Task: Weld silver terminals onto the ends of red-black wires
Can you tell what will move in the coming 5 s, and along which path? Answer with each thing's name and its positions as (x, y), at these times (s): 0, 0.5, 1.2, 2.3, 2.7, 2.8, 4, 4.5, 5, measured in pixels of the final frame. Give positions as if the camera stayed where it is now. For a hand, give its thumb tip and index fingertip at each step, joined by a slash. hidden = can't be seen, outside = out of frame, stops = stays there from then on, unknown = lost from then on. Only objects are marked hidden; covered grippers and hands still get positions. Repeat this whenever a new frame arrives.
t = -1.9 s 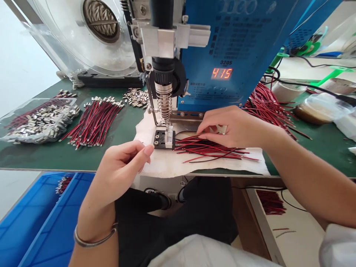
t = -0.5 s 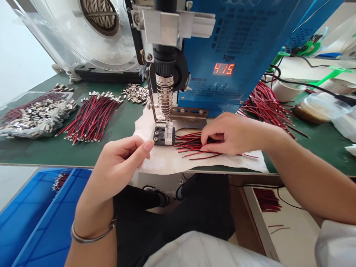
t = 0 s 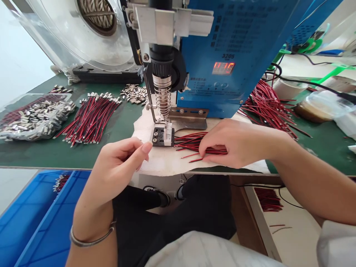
red-black wire: (201, 158) (207, 143) (186, 132) (187, 130) (188, 130) (188, 128) (183, 126) (186, 126) (180, 130)
left hand: (148, 145)/(141, 165) (150, 146)/(142, 166) (151, 146)/(143, 170) (107, 114)/(103, 116) (96, 103)/(91, 108) (60, 108)/(57, 107) (47, 111)/(43, 116) (119, 132)/(118, 138) (131, 138)/(139, 149)
right hand: (205, 158)/(207, 161) (206, 145)/(210, 150) (183, 134)/(189, 136) (183, 135)/(189, 139) (183, 133)/(190, 138) (183, 131)/(190, 138) (181, 127)/(183, 132) (183, 127)/(178, 132) (176, 130)/(175, 137)

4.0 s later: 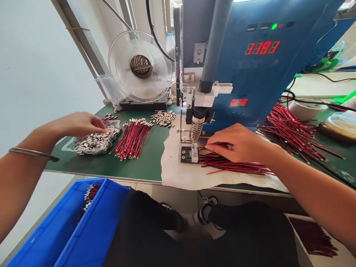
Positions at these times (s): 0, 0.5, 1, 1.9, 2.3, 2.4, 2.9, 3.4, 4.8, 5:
silver terminal: hidden hidden hidden (180, 150) (182, 150) (183, 149) (187, 149) (188, 147) (192, 147) (192, 146)
left hand: (107, 133)/(103, 137) (162, 151)/(161, 155) (168, 155)/(173, 164) (174, 154)/(180, 152) (179, 156)/(183, 156) (181, 156)/(183, 156) (187, 153)/(177, 156) (188, 151)/(175, 152) (193, 147)/(179, 151) (193, 147)/(179, 150)

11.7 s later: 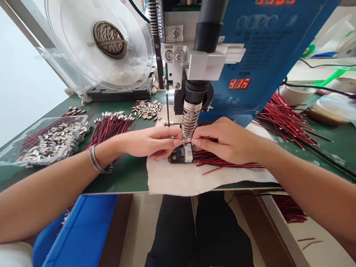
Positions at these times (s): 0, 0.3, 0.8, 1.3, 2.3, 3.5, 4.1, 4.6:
left hand: (184, 142)/(170, 150) (184, 144)/(170, 151) (184, 144)/(169, 152) (184, 144)/(168, 153) (183, 143)/(167, 153) (185, 144)/(171, 157) (183, 145)/(169, 158) (181, 135)/(148, 151)
right hand: (194, 141)/(205, 150) (194, 141)/(204, 150) (194, 141)/(204, 150) (194, 142)/(203, 151) (194, 141)/(199, 151) (196, 146)/(200, 152) (198, 145)/(198, 151) (197, 145)/(196, 151)

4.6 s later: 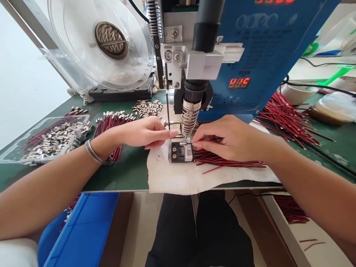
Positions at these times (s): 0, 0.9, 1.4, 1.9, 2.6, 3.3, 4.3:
red-black wire: (195, 142) (195, 143) (195, 143) (195, 143) (195, 142) (196, 142) (213, 177)
silver terminal: (184, 144) (184, 144) (184, 144) (184, 145) (184, 144) (185, 143) (189, 167)
left hand: (181, 134)/(148, 150) (176, 127)/(152, 129) (177, 126)/(154, 131) (176, 126)/(154, 130) (176, 126)/(154, 130) (176, 127)/(153, 129) (243, 204)/(213, 227)
right hand: (197, 144)/(196, 150) (198, 143)/(196, 150) (198, 142)/(196, 149) (198, 143)/(196, 150) (198, 143)/(197, 150) (198, 144)/(196, 149) (212, 196)/(216, 200)

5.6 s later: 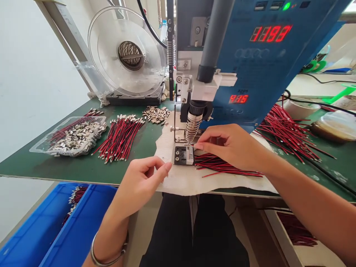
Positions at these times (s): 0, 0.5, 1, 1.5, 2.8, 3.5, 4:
red-black wire: (200, 145) (199, 145) (199, 145) (200, 146) hidden (141, 128) (141, 128)
silver terminal: (189, 147) (189, 146) (189, 147) (190, 148) hidden (146, 123) (146, 124)
left hand: (170, 164)/(161, 182) (171, 163)/(162, 182) (171, 163)/(162, 182) (171, 163)/(162, 183) (135, 128)/(117, 143) (142, 133)/(130, 137) (141, 133)/(129, 137)
right hand: (196, 145)/(198, 151) (196, 145)/(198, 150) (196, 145)/(198, 151) (196, 146)/(199, 152) (243, 176)/(237, 170) (253, 180)/(249, 177) (249, 176)/(245, 177)

